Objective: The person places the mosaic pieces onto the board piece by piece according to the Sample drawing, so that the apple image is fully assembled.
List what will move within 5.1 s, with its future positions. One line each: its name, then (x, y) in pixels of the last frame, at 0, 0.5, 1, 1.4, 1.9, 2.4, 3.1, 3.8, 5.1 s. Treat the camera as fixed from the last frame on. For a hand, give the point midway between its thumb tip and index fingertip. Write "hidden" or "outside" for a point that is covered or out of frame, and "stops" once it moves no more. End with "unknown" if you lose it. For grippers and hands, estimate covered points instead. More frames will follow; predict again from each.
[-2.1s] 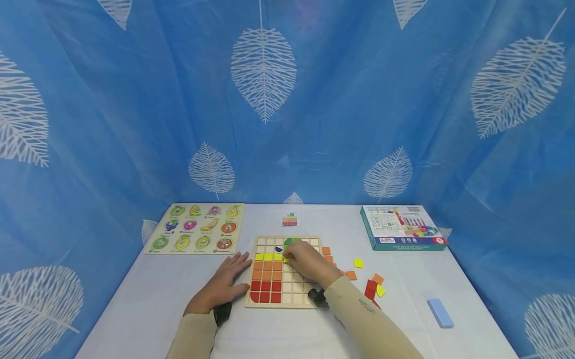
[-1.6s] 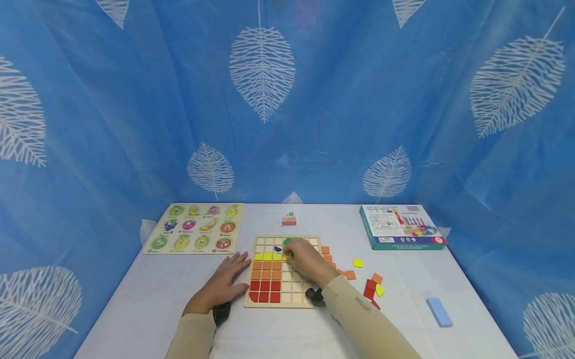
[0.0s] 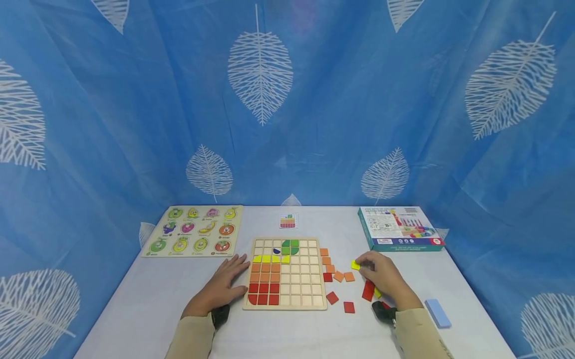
yellow square tile: (356, 265) (352, 263) (315, 261) (295, 259) stops
right hand: (359, 269) (354, 265) (317, 262) (298, 260) (297, 260) (311, 260) (377, 292) (379, 293) (376, 287)

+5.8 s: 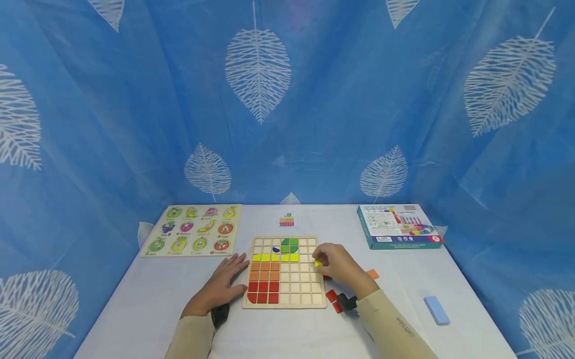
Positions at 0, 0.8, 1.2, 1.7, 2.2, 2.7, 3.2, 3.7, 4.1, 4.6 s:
yellow quarter-circle tile: (318, 263) (302, 258) stops
orange square tile: (373, 274) (373, 274) (373, 274) (373, 275) (373, 275) (372, 274) (363, 271) (331, 268) (299, 269) (285, 266)
right hand: (318, 266) (301, 260) (316, 254) (353, 268) (372, 276) (372, 276) (363, 273) (330, 273) (299, 272) (283, 271)

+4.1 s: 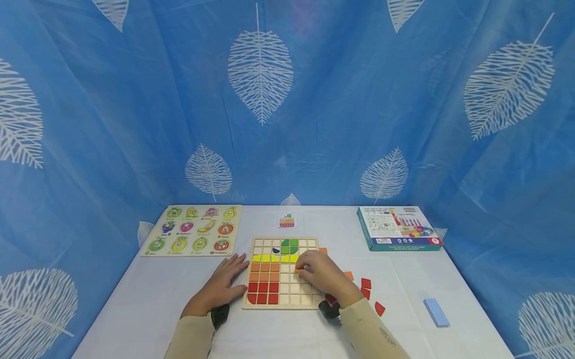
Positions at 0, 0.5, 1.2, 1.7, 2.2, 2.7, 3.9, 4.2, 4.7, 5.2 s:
orange square tile: (299, 269) (285, 267) stops
orange square tile: (349, 275) (349, 275) (349, 277) (349, 278) (349, 276) (348, 275) (308, 268) (298, 271) stops
right hand: (299, 273) (283, 272) (309, 263) (352, 281) (351, 278) (350, 276) (308, 271) (299, 273) (296, 272) (311, 266)

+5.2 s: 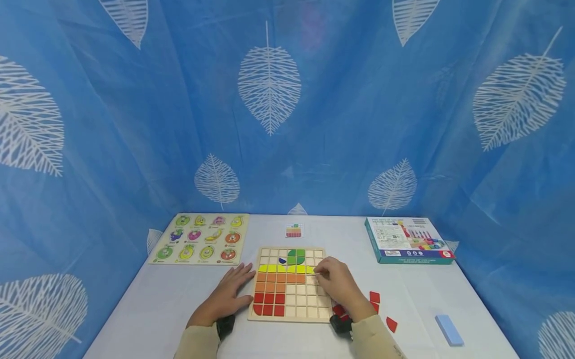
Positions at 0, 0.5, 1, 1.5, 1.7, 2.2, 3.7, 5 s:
orange square tile: (345, 288) (345, 288) (346, 288) (346, 288) (345, 287) (328, 284) (311, 279) (311, 279)
right hand: (318, 276) (353, 285) (346, 291) (347, 290) (344, 288) (328, 286) (344, 272) (341, 283)

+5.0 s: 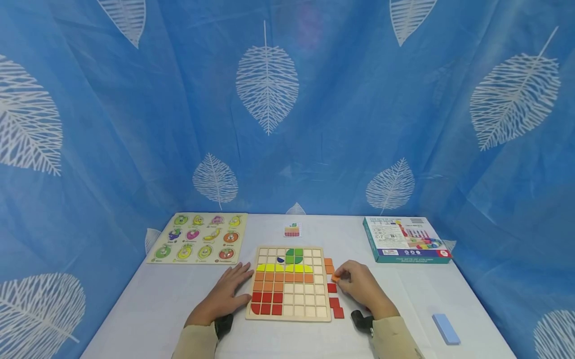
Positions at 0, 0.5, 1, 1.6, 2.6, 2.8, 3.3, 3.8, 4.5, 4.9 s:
orange square tile: (335, 277) (325, 279) (298, 287) (289, 286) stops
orange square tile: (330, 269) (330, 269) (330, 269) (330, 269) (330, 269) (330, 270) (330, 273) (333, 276) (304, 286) (298, 287)
right hand: (339, 282) (327, 283) (299, 291) (290, 292) (334, 275) (333, 276) (331, 278) (335, 278) (304, 292) (298, 291)

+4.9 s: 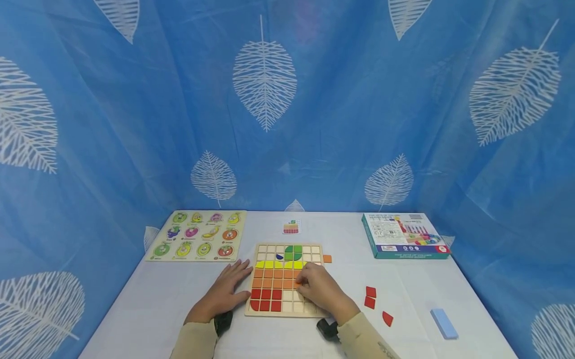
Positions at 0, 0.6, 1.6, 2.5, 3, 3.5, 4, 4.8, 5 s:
orange square tile: (327, 259) (327, 260) (330, 263) (332, 269) (316, 277) (309, 284) stops
right hand: (297, 288) (322, 267) (329, 268) (332, 272) (317, 279) (308, 290) (307, 291) (327, 279) (336, 279)

